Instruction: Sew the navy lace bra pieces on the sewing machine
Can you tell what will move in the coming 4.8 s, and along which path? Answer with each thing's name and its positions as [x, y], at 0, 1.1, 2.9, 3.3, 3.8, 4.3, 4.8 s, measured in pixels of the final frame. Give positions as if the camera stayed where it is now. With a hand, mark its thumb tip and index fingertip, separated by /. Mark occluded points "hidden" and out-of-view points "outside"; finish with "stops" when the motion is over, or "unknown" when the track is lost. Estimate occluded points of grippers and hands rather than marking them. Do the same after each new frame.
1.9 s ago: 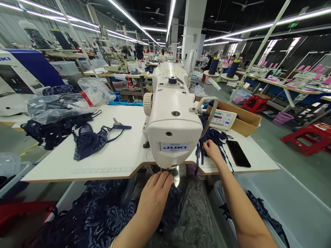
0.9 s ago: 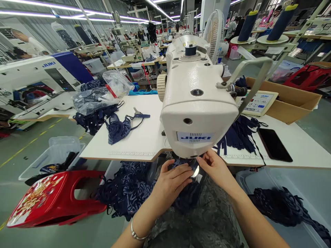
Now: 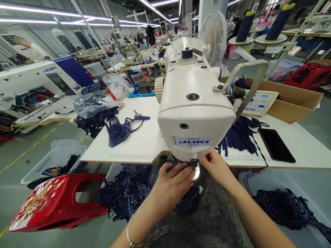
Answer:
navy patterned lace bra: [189, 194] [192, 193] [196, 193] [196, 195] [202, 199] [197, 200] [198, 184]
left hand: [191, 180]/[196, 173] [194, 176]/[194, 166] [196, 179]/[195, 166] [197, 180]/[192, 165] [196, 181]/[196, 166] [187, 187]/[182, 196] [191, 181]/[195, 170]
right hand: [198, 155]/[198, 155] [193, 150]/[189, 148] [193, 152]/[190, 152] [199, 154]/[197, 154] [200, 180]/[201, 185] [195, 180]/[192, 179] [198, 161]/[200, 161]

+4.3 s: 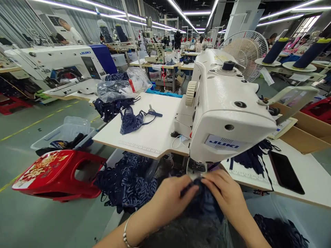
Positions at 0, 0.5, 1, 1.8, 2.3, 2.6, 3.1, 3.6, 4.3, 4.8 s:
navy patterned lace bra: [203, 201] [203, 187] [204, 189] [211, 182] [205, 183] [180, 176] [174, 170] [172, 171] [169, 172] [167, 175]
navy bra strap: hidden hidden hidden [238, 178] [240, 179] [211, 167] [212, 168] hidden hidden hidden
left hand: [195, 187]/[187, 195] [197, 183]/[203, 173] [200, 181]/[203, 170] [219, 212]/[204, 172] [194, 189]/[198, 172] [164, 171]/[175, 156] [187, 181]/[197, 174] [185, 182]/[198, 175] [183, 181]/[200, 172] [189, 182]/[200, 172]
right hand: [204, 183]/[201, 181] [207, 166]/[208, 166] [207, 165]/[207, 161] [240, 177]/[235, 177] [243, 176]/[237, 180] [210, 171]/[209, 170] [209, 172]/[207, 163] [208, 172]/[207, 164] [207, 165]/[201, 168] [207, 164]/[206, 173]

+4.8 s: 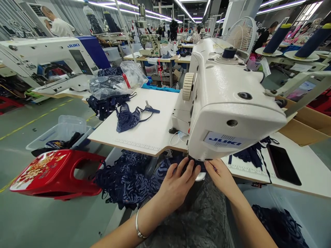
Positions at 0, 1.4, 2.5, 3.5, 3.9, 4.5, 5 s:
navy patterned lace bra: [165, 172] [164, 172] [205, 215] hidden hidden [197, 196] [201, 195]
left hand: [188, 179]/[199, 168] [187, 177]/[197, 167] [195, 220]/[187, 208] [120, 160]/[119, 162] [163, 156]/[166, 160] [190, 183]/[197, 183] [197, 191]/[200, 189]

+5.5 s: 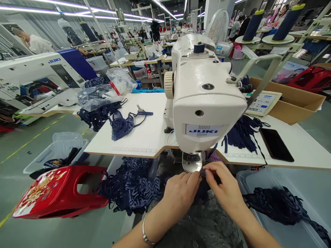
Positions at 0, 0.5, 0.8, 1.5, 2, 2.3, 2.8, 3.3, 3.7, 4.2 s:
navy patterned lace bra: [203, 183] [199, 190] [193, 191] [177, 184] [173, 181] [173, 180] [174, 180] [191, 168] [185, 165] [186, 164]
navy bra strap: hidden hidden hidden [201, 178] [217, 187] [219, 189] [218, 188] [201, 156] hidden hidden
left hand: [199, 180]/[200, 177] [198, 184]/[197, 185] [185, 178]/[187, 175] [200, 188]/[200, 191] [201, 189]/[201, 186] [200, 189]/[201, 185] [200, 188]/[202, 187] [190, 166]/[191, 163] [194, 180]/[200, 170] [193, 174]/[198, 166]
right hand: [208, 170]/[203, 170] [206, 186]/[199, 185] [206, 182]/[203, 186] [202, 182]/[196, 182] [205, 186]/[206, 191] [205, 188]/[207, 193] [206, 188]/[205, 194] [196, 161]/[199, 161] [196, 156]/[197, 150] [200, 150]/[198, 153]

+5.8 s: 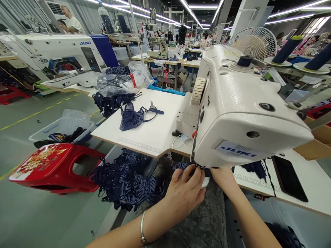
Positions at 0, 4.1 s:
navy patterned lace bra: [189, 171] [272, 230]
left hand: [204, 186]/[205, 173] [204, 198]/[206, 193]
right hand: [207, 157]/[200, 157] [301, 247]/[303, 246]

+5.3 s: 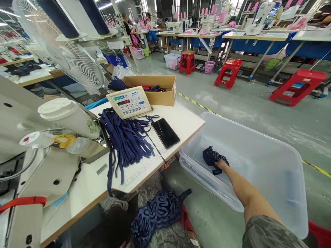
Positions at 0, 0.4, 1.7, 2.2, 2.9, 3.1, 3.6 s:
navy patterned lace bra: hidden [218, 165] hidden hidden outside outside outside

